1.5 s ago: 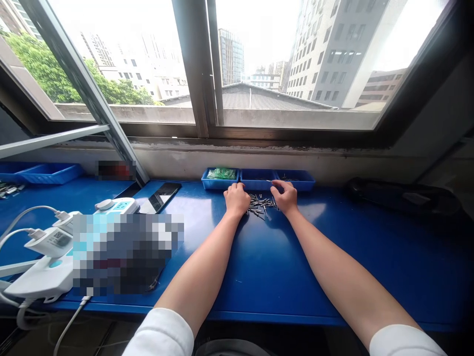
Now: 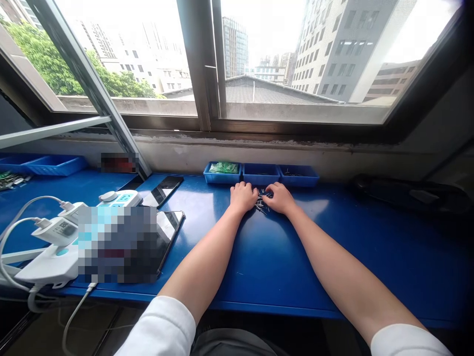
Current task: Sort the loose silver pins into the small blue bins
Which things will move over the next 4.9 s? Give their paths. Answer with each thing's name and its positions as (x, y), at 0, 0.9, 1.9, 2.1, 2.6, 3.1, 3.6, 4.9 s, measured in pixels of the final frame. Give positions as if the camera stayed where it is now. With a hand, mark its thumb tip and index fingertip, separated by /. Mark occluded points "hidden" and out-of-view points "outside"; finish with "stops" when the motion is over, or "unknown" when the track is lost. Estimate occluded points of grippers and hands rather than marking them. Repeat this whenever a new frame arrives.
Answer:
silver pin: hidden (265, 185) (263, 186) (271, 177) hidden hidden hidden hidden
left hand: (256, 188)/(252, 190) (261, 186)/(264, 185) (258, 185)/(262, 188) (257, 183)/(258, 180) (255, 187)/(257, 186) (258, 191)/(258, 190) (259, 191)/(260, 190) (259, 188)/(264, 189)
right hand: (264, 196)/(266, 194) (269, 183)/(269, 192) (267, 188)/(266, 186) (276, 182)/(273, 178) (273, 188)/(280, 171) (261, 195)/(261, 191) (263, 193)/(262, 195) (266, 187)/(264, 192)

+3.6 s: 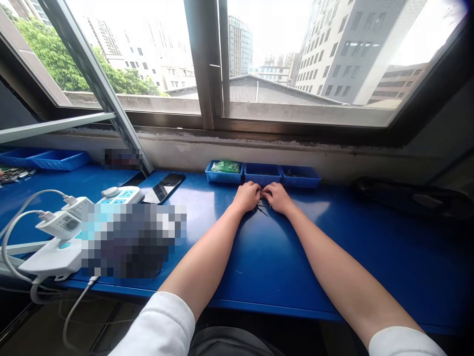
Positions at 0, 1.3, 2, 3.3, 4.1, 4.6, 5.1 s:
right hand: (264, 193)/(262, 195) (267, 187)/(265, 192) (265, 187)/(264, 187) (269, 190)/(269, 192) (266, 190)/(266, 195) (268, 184)/(268, 189) (267, 186)/(266, 188)

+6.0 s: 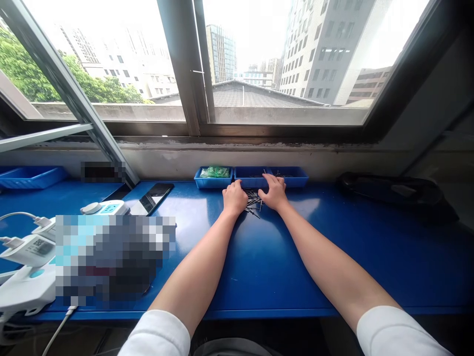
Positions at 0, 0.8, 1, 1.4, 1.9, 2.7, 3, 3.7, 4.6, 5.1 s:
left hand: (241, 190)/(241, 182) (252, 190)/(248, 186) (256, 194)/(251, 186) (252, 194)/(253, 194) (253, 194)/(254, 195) (250, 192)/(251, 195) (251, 188)/(252, 189) (248, 186)/(251, 190) (246, 191)/(245, 188) (257, 195)/(250, 191)
right hand: (260, 190)/(262, 175) (259, 190)/(260, 181) (259, 192)/(259, 191) (256, 194)/(257, 196) (257, 196)/(255, 196) (255, 196)/(252, 195) (256, 189)/(255, 192) (259, 187)/(257, 186) (263, 191)/(261, 190) (258, 195)/(256, 195)

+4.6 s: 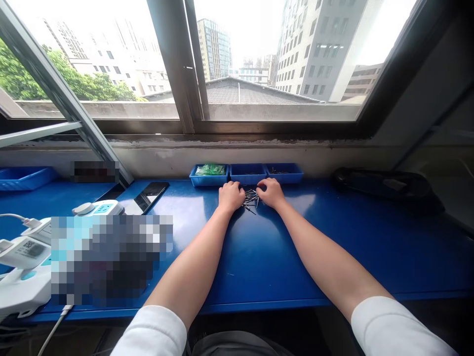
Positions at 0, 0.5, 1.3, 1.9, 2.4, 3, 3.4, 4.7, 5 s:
silver pin: hidden hidden hidden hidden (249, 185) (249, 187) (264, 172) hidden hidden
left hand: (241, 189)/(241, 185) (253, 192)/(246, 188) (249, 192)/(246, 190) (249, 189)/(248, 182) (245, 186)/(248, 187) (246, 186)/(249, 188) (237, 185)/(237, 181) (247, 191)/(248, 193) (247, 191)/(248, 193)
right hand: (258, 188)/(257, 187) (254, 192)/(252, 192) (255, 190)/(254, 190) (256, 184)/(254, 185) (252, 186)/(252, 186) (254, 187)/(252, 187) (267, 179)/(265, 175) (253, 192)/(251, 188) (253, 192)/(251, 188)

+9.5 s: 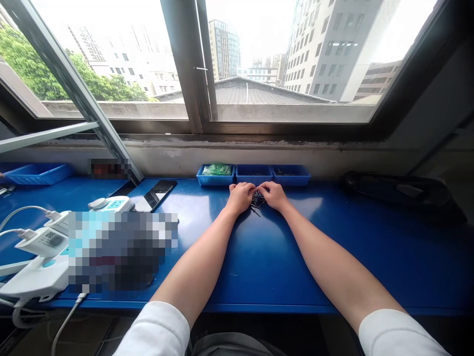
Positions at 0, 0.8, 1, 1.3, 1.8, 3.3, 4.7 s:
silver pin: (256, 188) (259, 180) (263, 171) hidden hidden hidden hidden
left hand: (255, 189)/(256, 190) (255, 191)/(251, 183) (250, 190)/(247, 184) (242, 192)/(246, 187) (247, 192)/(250, 192) (250, 188)/(249, 183) (254, 194)/(256, 193)
right hand: (258, 189)/(257, 191) (263, 187)/(260, 179) (263, 187)/(265, 173) (264, 188)/(264, 174) (260, 191)/(258, 188) (262, 186)/(258, 178) (260, 193)/(259, 193)

